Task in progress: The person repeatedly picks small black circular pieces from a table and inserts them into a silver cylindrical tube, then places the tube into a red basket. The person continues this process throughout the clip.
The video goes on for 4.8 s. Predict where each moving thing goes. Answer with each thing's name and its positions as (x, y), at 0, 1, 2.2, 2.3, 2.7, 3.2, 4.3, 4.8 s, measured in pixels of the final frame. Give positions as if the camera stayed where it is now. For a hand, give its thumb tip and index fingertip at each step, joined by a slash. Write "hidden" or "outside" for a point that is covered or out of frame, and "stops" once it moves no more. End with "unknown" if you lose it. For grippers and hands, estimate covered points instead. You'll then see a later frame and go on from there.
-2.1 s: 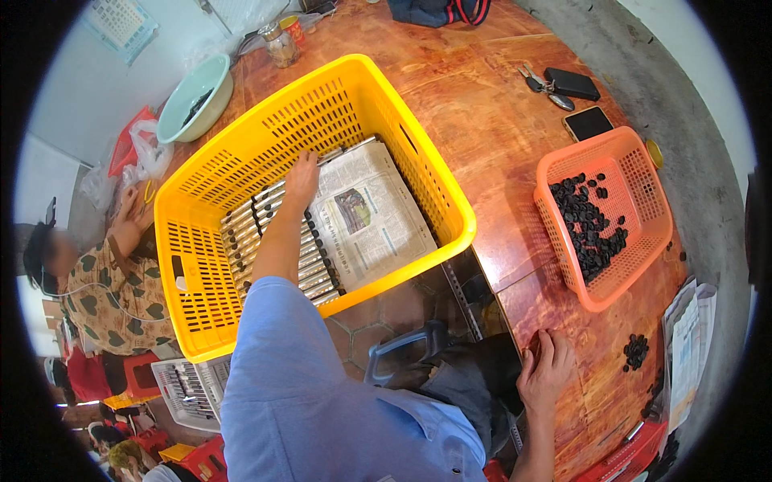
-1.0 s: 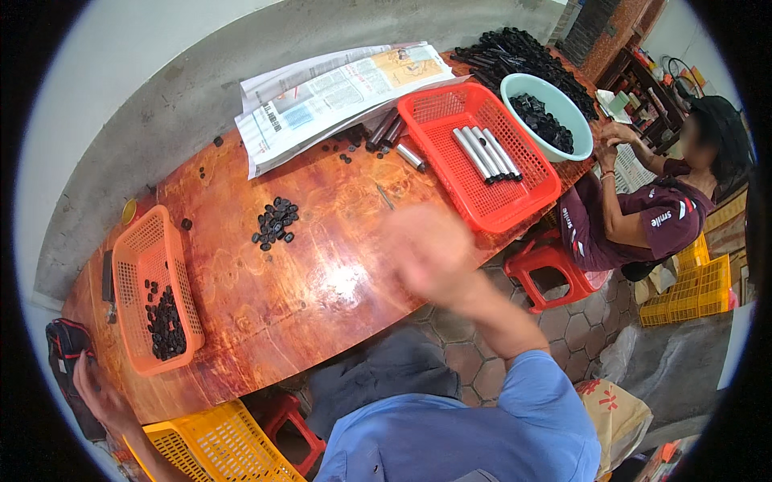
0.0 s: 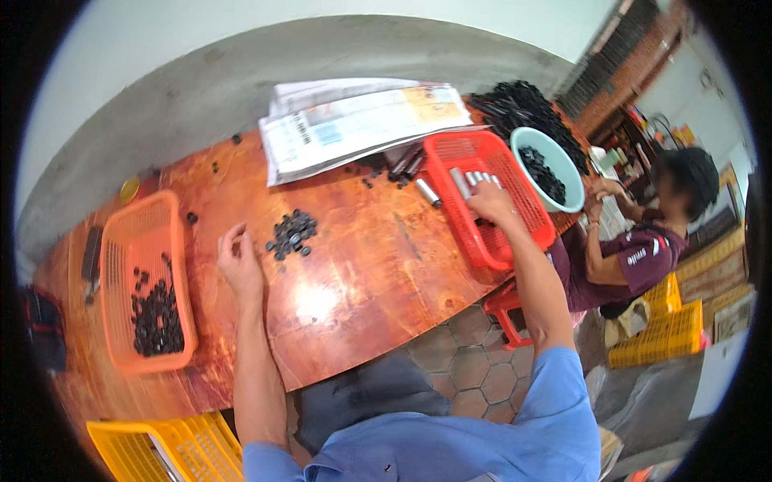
silver metal tube: (463, 188) (274, 247) (261, 246) (262, 245) (263, 246) (262, 246) (288, 255) (290, 262)
black oval button: hidden hidden (314, 256) (315, 252) (321, 245) (324, 250) (303, 238) hidden
left hand: (245, 233)/(245, 225) (279, 235)/(289, 224) (259, 234)/(268, 223) (262, 234)/(270, 223) (266, 233)/(273, 220) (263, 233)/(272, 219) (294, 236)/(302, 219) (302, 238)/(309, 225)
right hand: (468, 199)/(476, 200) (318, 254)/(315, 241) (319, 253)/(320, 248) (321, 249)/(321, 245) (325, 243)/(323, 238) (332, 251)/(321, 243) (313, 244)/(308, 228) (315, 248)/(308, 234)

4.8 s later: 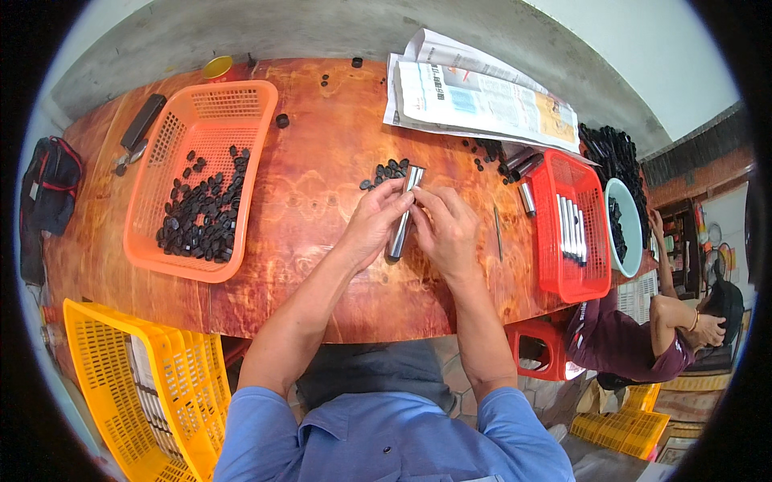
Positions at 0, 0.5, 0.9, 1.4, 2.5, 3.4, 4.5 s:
silver metal tube: (403, 214) (402, 224) (401, 227) (408, 230) (403, 255) stops
left hand: (407, 190)/(416, 180) (403, 191)/(422, 202) (408, 199)/(421, 210) (417, 209)/(426, 214) (397, 266)/(408, 245) (397, 270)/(407, 249) (398, 269)/(405, 251)
right hand: (416, 206)/(419, 190) (435, 195)/(434, 184) (436, 197)/(427, 188) (438, 190)/(426, 185) (425, 258)/(424, 246) (409, 218)/(418, 213) (411, 218)/(431, 196)

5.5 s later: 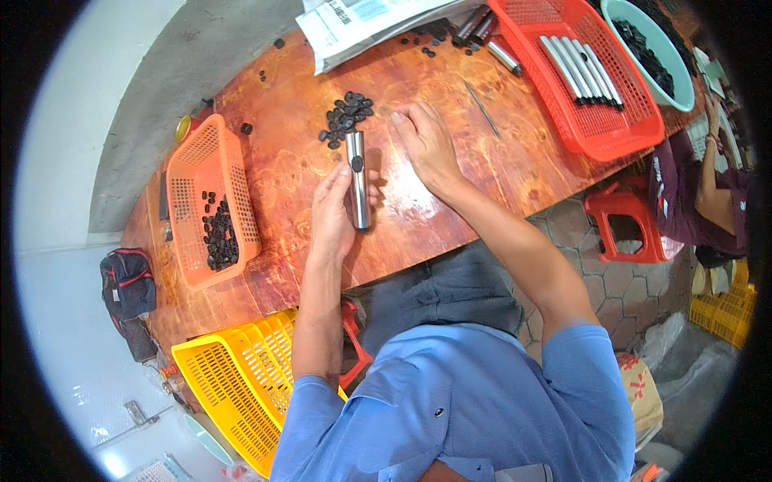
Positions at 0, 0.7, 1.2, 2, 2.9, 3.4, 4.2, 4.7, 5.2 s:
silver metal tube: (358, 181) (351, 182) (354, 159) (361, 165) (368, 162) (380, 156) (385, 154) (382, 162) (375, 171)
black oval button: (357, 163) hidden hidden hidden (367, 143) (386, 135) (388, 139) stops
left hand: (347, 166)/(362, 158) (335, 156)/(362, 157) (341, 130)/(368, 135) (340, 138)/(372, 136) (351, 137)/(379, 128) (371, 143)/(377, 124) (388, 150)/(384, 124) (375, 145)/(391, 132) (361, 140)/(392, 142)
right hand: (396, 117)/(399, 117) (392, 127)/(396, 129) (391, 127)/(398, 134) (393, 131)/(398, 135) (395, 133)/(396, 134) (404, 136)/(402, 130) (396, 137)/(395, 131) (405, 128)/(400, 130) (399, 137)/(396, 138)

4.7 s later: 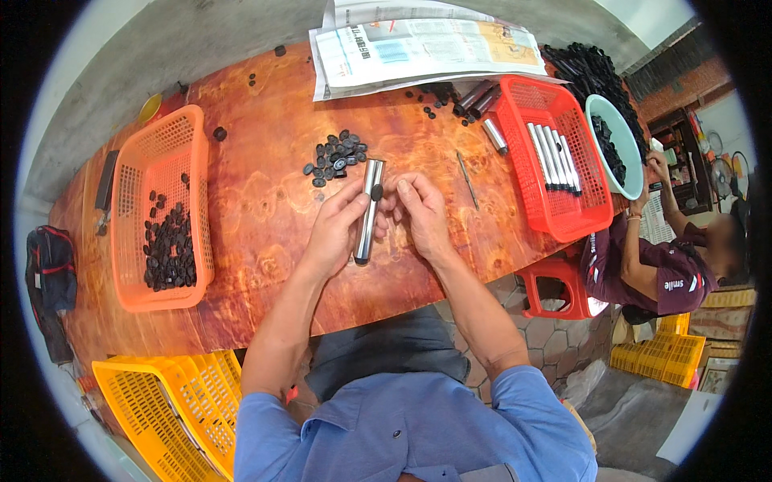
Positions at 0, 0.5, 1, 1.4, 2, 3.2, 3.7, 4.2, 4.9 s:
silver metal tube: (368, 211) (360, 220) (357, 216) (361, 197) (365, 196) (342, 192) (324, 186) (331, 188) (349, 192)
black oval button: (376, 192) (375, 194) (374, 196) (373, 197) (375, 200) (389, 176) (372, 176) stops
black oval button: hidden hidden hidden hidden hidden hidden hidden (367, 143) (380, 157)
left hand: (367, 194)/(382, 183) (356, 185)/(381, 194) (356, 185)/(375, 183) (377, 203)/(367, 172) (377, 209)/(365, 173) (326, 171)/(341, 163) (305, 168)/(318, 156) (315, 168)/(326, 160) (333, 172)/(350, 158)
right hand: (398, 183)/(391, 183) (387, 190)/(383, 189) (385, 191)/(379, 193) (382, 195)/(376, 192) (375, 204)/(375, 199) (395, 179)/(405, 169) (374, 135)/(366, 129) (389, 137)/(375, 132) (391, 159)/(389, 148)

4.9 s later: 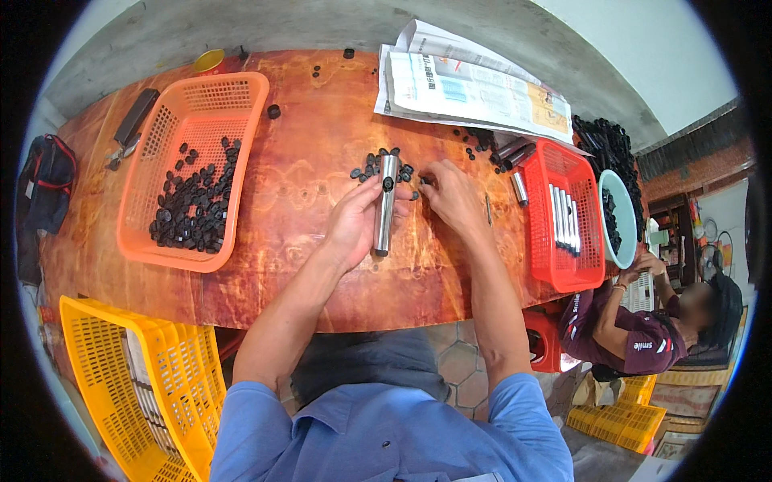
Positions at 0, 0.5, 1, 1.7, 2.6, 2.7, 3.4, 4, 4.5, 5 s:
silver metal tube: (386, 205) (390, 207) (388, 208) (395, 215) (400, 217) (400, 217) (395, 217) (377, 197) (387, 207) (386, 204)
thin metal tool: (489, 208) (489, 208) (479, 207) (466, 206) (445, 210) (445, 209) (445, 207) (470, 203) (488, 201) (488, 201)
left hand: (377, 182)/(394, 174) (379, 185)/(396, 176) (381, 188)/(394, 176) (387, 194)/(400, 184) (394, 195)/(409, 182) (394, 196)/(409, 182) (394, 199)/(404, 187) (364, 175)/(376, 166) (379, 186)/(393, 176) (376, 185)/(392, 172)
right hand: (425, 185)/(426, 175) (430, 195)/(432, 186) (475, 198)/(482, 195) (470, 206)/(467, 200) (435, 208)/(430, 202) (433, 207)/(430, 201) (436, 201)/(429, 201) (497, 210)/(492, 192) (429, 198)/(433, 186) (420, 200)/(423, 187)

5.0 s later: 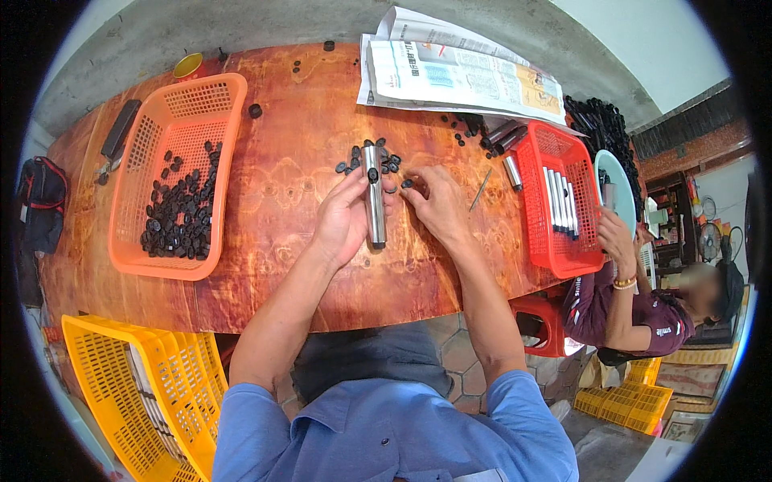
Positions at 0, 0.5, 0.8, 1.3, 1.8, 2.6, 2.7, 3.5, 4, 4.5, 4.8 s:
silver metal tube: (375, 196) (381, 201) (385, 205) (388, 211) (385, 226) (394, 230) (402, 224) (388, 240) (395, 248) (389, 251) (384, 251)
black oval button: (407, 184) (414, 190) (406, 188) (398, 188) (391, 188) (416, 219) (417, 224) hidden hidden hidden hidden
left hand: (364, 178)/(380, 164) (372, 181)/(385, 168) (377, 186)/(391, 172) (385, 189)/(399, 180) (388, 190)/(404, 202) (407, 219)/(414, 218) (407, 228)/(411, 216) (378, 252)/(387, 226) (384, 258)/(392, 237) stops
right hand: (411, 190)/(414, 177) (413, 196)/(419, 184) (408, 197)/(411, 180) (400, 201)/(397, 184) (407, 183)/(405, 173) (427, 200)/(423, 182) (427, 205)/(421, 188) (410, 240)/(407, 227) (416, 251)/(414, 238) (392, 208)/(404, 195) (392, 208)/(410, 179)

